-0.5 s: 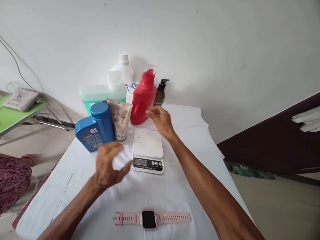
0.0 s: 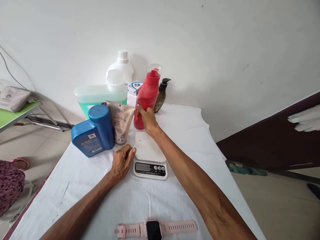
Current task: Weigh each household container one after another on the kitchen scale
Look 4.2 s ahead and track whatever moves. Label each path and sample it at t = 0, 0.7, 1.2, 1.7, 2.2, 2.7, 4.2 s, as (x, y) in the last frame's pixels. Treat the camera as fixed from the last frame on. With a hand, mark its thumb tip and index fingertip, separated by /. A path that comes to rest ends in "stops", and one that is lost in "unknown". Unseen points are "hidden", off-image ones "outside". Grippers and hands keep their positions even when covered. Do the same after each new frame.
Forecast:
red OMO detergent bottle: (147, 98) (162, 97) (181, 115) (172, 122) (172, 122) (172, 122) (167, 126)
right hand: (136, 102)/(139, 114) (168, 95)/(172, 111) (203, 115)/(197, 136) (192, 128)/(191, 146) (229, 142)/(197, 142) (181, 150)/(179, 158) (184, 129)/(183, 141)

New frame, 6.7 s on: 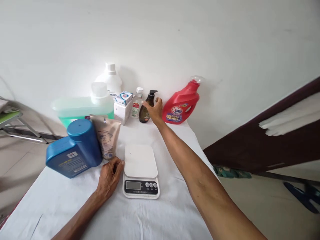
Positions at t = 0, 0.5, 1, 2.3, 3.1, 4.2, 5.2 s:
dark olive pump bottle: (146, 109) (148, 115) (147, 156) (149, 145) (149, 145) (144, 145) (159, 102)
left hand: (124, 161)/(119, 171) (121, 161)/(117, 170) (120, 163)/(116, 170) (121, 164)/(117, 171) (121, 163)/(117, 170) (153, 165)/(142, 153) (163, 113)/(158, 106)
right hand: (142, 102)/(154, 98) (151, 96)/(153, 101) (151, 128)/(150, 136) (173, 158)/(166, 161) (171, 157)/(166, 162) (175, 156)/(170, 164) (175, 156)/(173, 166)

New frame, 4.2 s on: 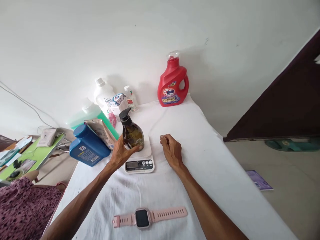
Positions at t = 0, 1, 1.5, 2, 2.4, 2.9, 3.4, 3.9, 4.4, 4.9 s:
dark olive pump bottle: (132, 133) (149, 94) stops
small clear bottle with white cap: (130, 99) (130, 99) (130, 99) (130, 99) (132, 102) (132, 102) (129, 136) (130, 134) stops
left hand: (140, 146)/(133, 140) (155, 102)/(149, 98) (157, 102)/(151, 96) (135, 92)/(130, 83) (134, 92)/(131, 88) (131, 89)/(123, 87) (128, 123)/(123, 119) (129, 125)/(122, 118) (115, 152)/(117, 160) (118, 154)/(118, 162)
right hand: (162, 136)/(162, 144) (163, 136)/(165, 145) (162, 136)/(163, 145) (162, 136)/(164, 145) (162, 136)/(163, 145) (160, 137)/(161, 143) (160, 139)/(160, 144) (159, 139)/(160, 144) (158, 139)/(159, 144) (157, 141)/(158, 143)

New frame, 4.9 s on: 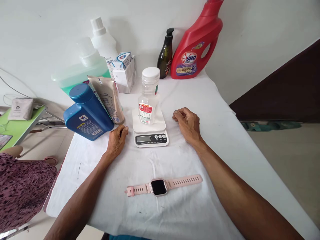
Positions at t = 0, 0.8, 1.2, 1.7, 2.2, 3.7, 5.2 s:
small clear bottle with white cap: (147, 99) (147, 99) (147, 99) (149, 97) (169, 66) (161, 61) (161, 61)
right hand: (175, 112)/(174, 116) (175, 112)/(174, 117) (147, 116)/(159, 97) (142, 106)/(153, 97) (161, 73)/(174, 65) (114, 69)/(116, 62) (182, 115)/(183, 115)

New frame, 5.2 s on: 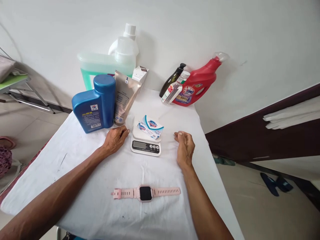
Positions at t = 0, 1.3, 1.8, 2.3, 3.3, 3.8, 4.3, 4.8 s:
white and blue soap box: (150, 127) (152, 123) (166, 115) (183, 104) (184, 107) stops
white Super Meal box: (141, 75) (141, 75) (141, 75) (141, 75) (143, 77) (153, 87) (163, 115) (161, 115)
right hand: (179, 132)/(178, 132) (151, 132)/(161, 117) (161, 118)/(167, 111) (177, 106)/(184, 102) (138, 79)/(147, 70) (157, 82)/(165, 81) (171, 116)/(179, 109) (174, 120)/(183, 103)

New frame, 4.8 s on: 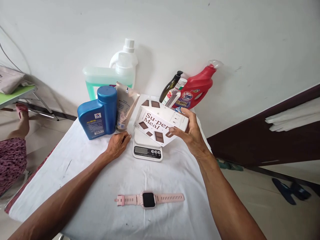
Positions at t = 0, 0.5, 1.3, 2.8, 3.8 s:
white Super Meal box: (161, 122) (161, 122) (161, 122) (158, 91) (155, 89)
right hand: (173, 126)/(181, 110) (181, 133)/(175, 138) (182, 133)/(173, 138) (149, 92)/(159, 89) (128, 85)/(140, 103)

